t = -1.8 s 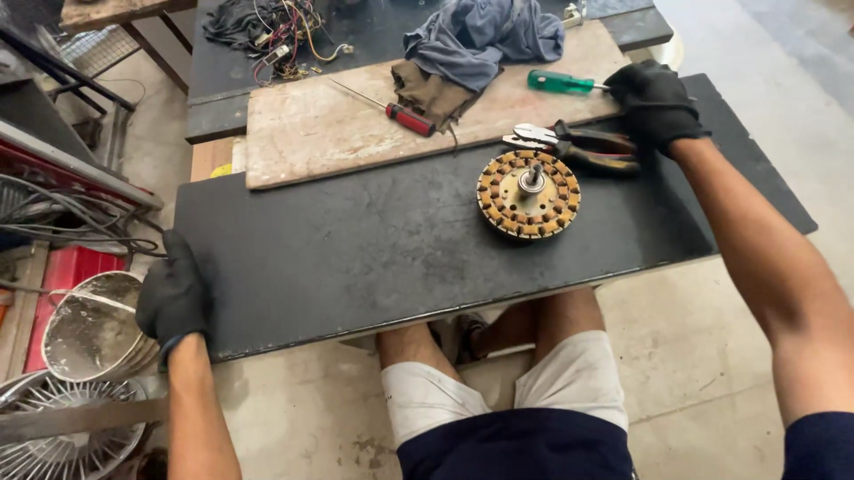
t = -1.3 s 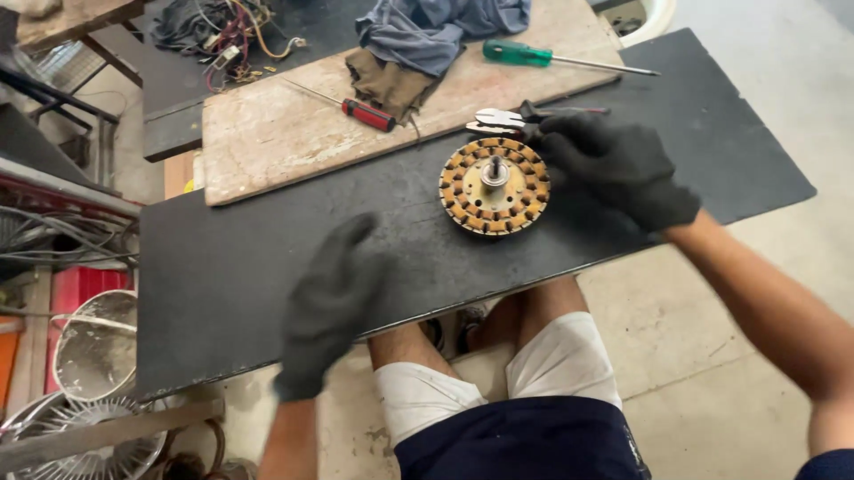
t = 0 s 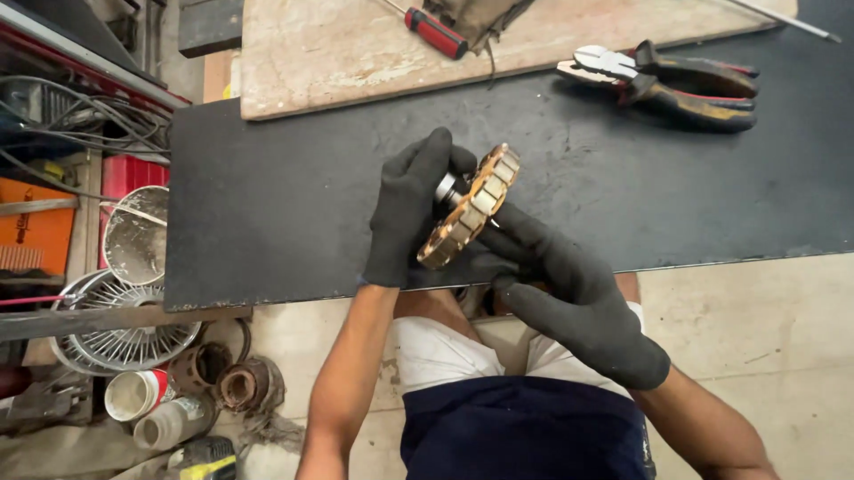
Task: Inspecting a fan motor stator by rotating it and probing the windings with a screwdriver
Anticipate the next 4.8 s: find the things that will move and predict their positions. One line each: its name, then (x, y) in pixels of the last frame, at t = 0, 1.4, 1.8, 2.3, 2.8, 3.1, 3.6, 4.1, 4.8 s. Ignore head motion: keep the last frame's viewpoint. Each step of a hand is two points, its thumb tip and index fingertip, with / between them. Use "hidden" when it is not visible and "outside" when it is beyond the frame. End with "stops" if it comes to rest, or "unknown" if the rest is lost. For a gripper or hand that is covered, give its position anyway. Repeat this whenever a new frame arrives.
copper-wound fan motor stator: (470, 207) (509, 146) (500, 155) (502, 167) (512, 170) (520, 177) (529, 182) (520, 171) (507, 167)
left hand: (457, 136)/(471, 156) (466, 155)/(438, 120) (464, 128)/(454, 128) (437, 158)/(440, 136) (444, 175)/(453, 145) (482, 200)/(462, 154) (516, 226)/(489, 168) (496, 211)/(468, 165) (451, 189)/(451, 151)
right hand: (493, 294)/(487, 213) (535, 186)/(558, 131) (545, 192)/(561, 130) (561, 171)/(564, 130) (555, 173)/(565, 126) (571, 171)/(582, 125) (584, 176)/(583, 130) (529, 223)/(557, 192) (524, 217)/(529, 191)

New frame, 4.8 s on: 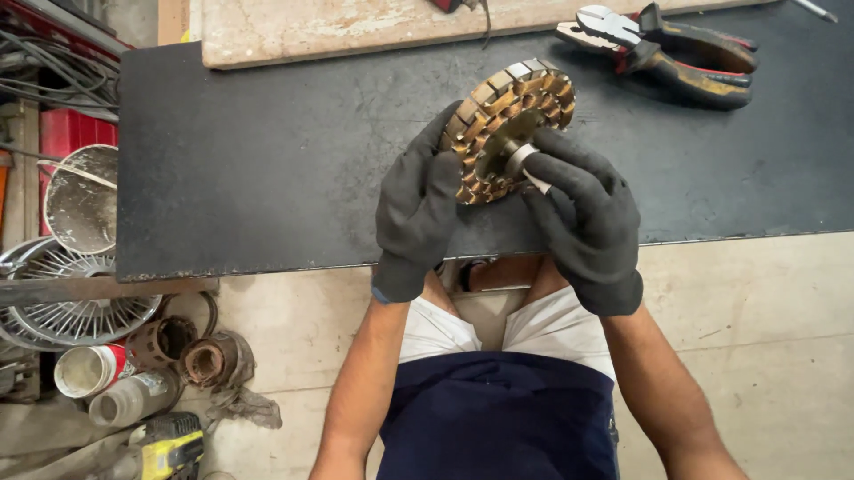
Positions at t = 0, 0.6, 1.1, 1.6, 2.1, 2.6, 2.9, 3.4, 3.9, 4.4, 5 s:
copper-wound fan motor stator: (507, 132) (513, 131) (534, 141) (551, 146) (553, 135) (524, 119) (513, 129) (512, 131) (513, 133) (525, 128) (488, 128)
left hand: (450, 151)/(450, 109) (436, 142)/(440, 105) (494, 169)/(499, 136) (528, 183)/(509, 136) (515, 192)/(510, 165) (492, 140)/(468, 98) (478, 146)/(458, 119) (441, 128)/(443, 120) (443, 130)/(440, 119) (453, 134)/(454, 93) (417, 135)/(416, 100)
right hand: (525, 185)/(534, 157) (520, 189)/(538, 159) (590, 152)/(595, 134) (639, 135)/(644, 102) (626, 149)/(651, 104) (580, 142)/(614, 85) (584, 155)/(595, 114) (555, 155)/(577, 104) (549, 161)/(586, 102) (568, 158)/(610, 99) (558, 172)/(584, 117)

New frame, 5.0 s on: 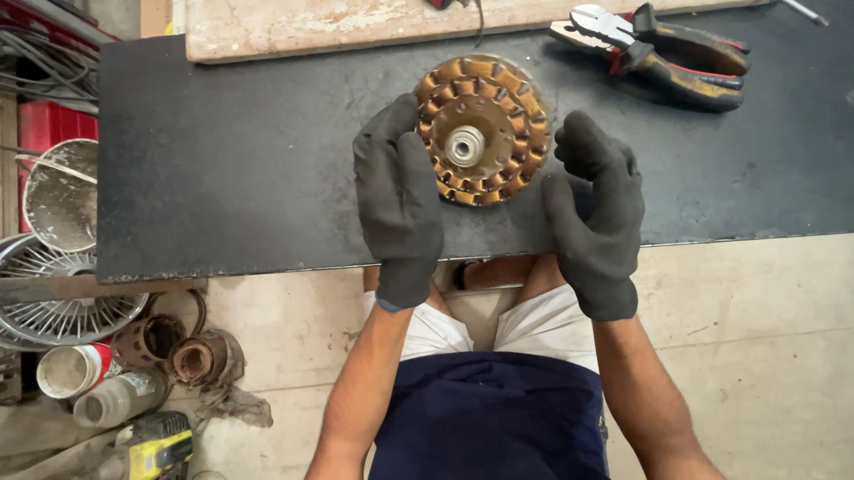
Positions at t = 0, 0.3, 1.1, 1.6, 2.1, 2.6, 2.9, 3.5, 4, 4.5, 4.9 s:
copper-wound fan motor stator: (480, 131) (478, 127) (543, 81) (520, 57) (540, 76) (518, 133) (475, 135) (491, 55) (457, 86) (463, 126) (550, 112)
left hand: (408, 137)/(407, 102) (408, 134)/(410, 102) (400, 138)/(408, 106) (379, 148)/(373, 103) (373, 147)/(372, 103) (383, 149)/(367, 106) (387, 145)/(362, 100) (387, 132)/(379, 104) (386, 143)/(368, 107) (423, 127)/(387, 95) (462, 170)/(410, 90)
right hand: (551, 176)/(577, 121) (598, 165)/(631, 118) (605, 158)/(645, 114) (603, 157)/(628, 118) (560, 165)/(577, 103) (609, 156)/(601, 147) (578, 203)/(619, 123) (636, 156)/(652, 108) (635, 151)/(645, 106) (633, 157)/(637, 116) (648, 169)/(657, 121)

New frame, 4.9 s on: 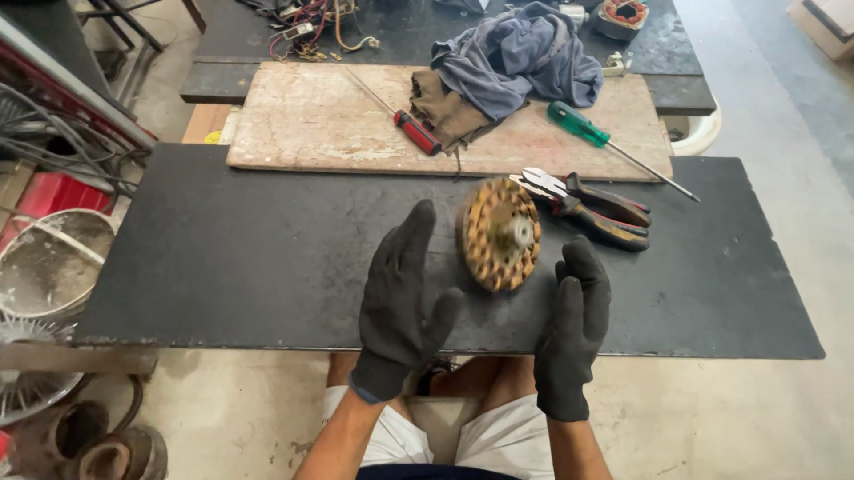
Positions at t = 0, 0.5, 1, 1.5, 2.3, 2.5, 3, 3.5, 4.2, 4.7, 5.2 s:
copper-wound fan motor stator: (500, 235) (437, 201) (469, 253) (439, 266) (445, 266) (458, 242) (418, 210) (388, 228) (459, 251) (415, 209) (413, 273)
left hand: (432, 268)/(398, 208) (381, 255)/(360, 212) (436, 251)/(406, 205) (374, 252)/(380, 216) (365, 301)/(354, 261) (332, 269)/(324, 238) (328, 249)/(325, 230) (380, 298)/(355, 264) (445, 331)/(424, 258) (373, 227)/(363, 197) (357, 307)/(363, 251)
right hand: (574, 283)/(579, 249) (567, 281)/(568, 248) (532, 275)/(541, 239) (482, 279)/(501, 231) (582, 263)/(577, 240) (571, 263)/(566, 238) (531, 258)/(521, 246) (528, 263)/(516, 254) stops

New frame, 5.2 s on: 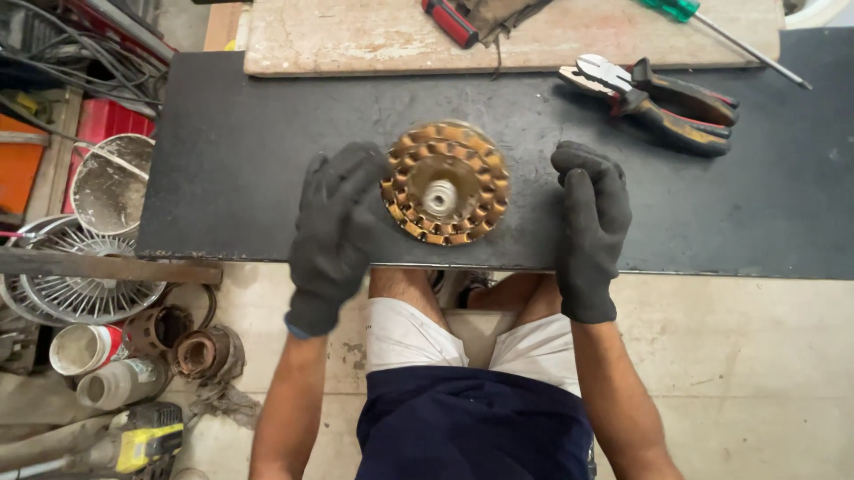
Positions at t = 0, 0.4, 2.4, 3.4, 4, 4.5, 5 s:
copper-wound fan motor stator: (444, 183) (495, 141) (456, 108) (501, 171) (437, 186) (468, 197) (456, 193)
red-handled flat screwdriver: (428, 4) (428, 4) hidden (724, 121) (613, 222) (608, 287) (604, 275)
left hand: (384, 217)/(389, 158) (538, 162)/(548, 128) (493, 88)/(488, 81) (537, 204)/(539, 127) (449, 156)/(426, 114) (476, 173)/(487, 133) (485, 108)/(439, 153)
right hand: (574, 172)/(560, 160) (581, 176)/(563, 166) outside (722, 159)/(726, 139) (626, 256)/(613, 214) (622, 320)/(611, 272) (613, 303)/(613, 263)

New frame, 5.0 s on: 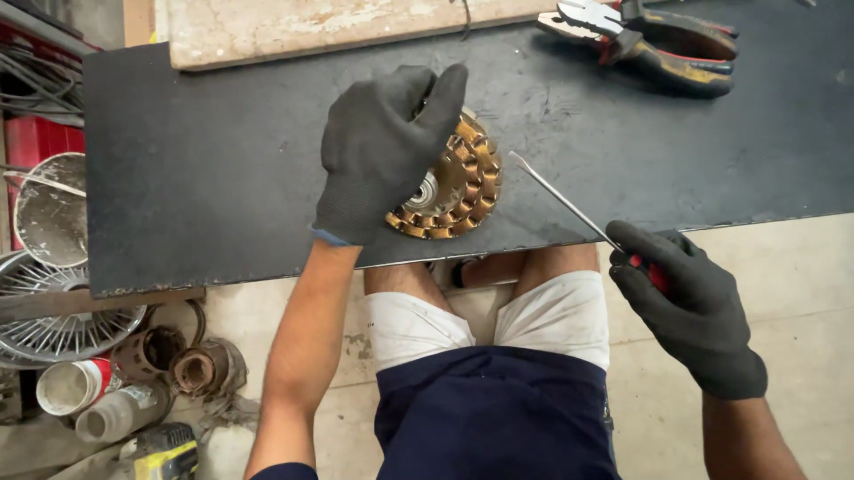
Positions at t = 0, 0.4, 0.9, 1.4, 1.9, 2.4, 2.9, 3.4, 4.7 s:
copper-wound fan motor stator: (440, 175) (458, 192) (465, 191) (460, 190) (460, 191) (460, 190) (464, 192) (463, 192) (453, 194)
red-handled flat screwdriver: (606, 237) (630, 259) (610, 289) (586, 283) (586, 281) (624, 261) (657, 213) (660, 215) (638, 220)
left hand: (461, 71)/(414, 131) (503, 118)/(454, 155) (512, 114)/(473, 146) (506, 108)/(465, 143) (502, 106)/(464, 143) (504, 107)/(462, 144) (512, 109)/(469, 146) (515, 110)/(467, 147) (497, 86)/(462, 146)
right hand: (623, 269)/(618, 227) (638, 289)/(648, 249) (621, 323)/(630, 290) (595, 317)/(604, 284) (596, 314)/(604, 281) (639, 295)/(639, 255) (704, 235)/(665, 206) (682, 243)/(655, 196) (652, 238)/(649, 228)

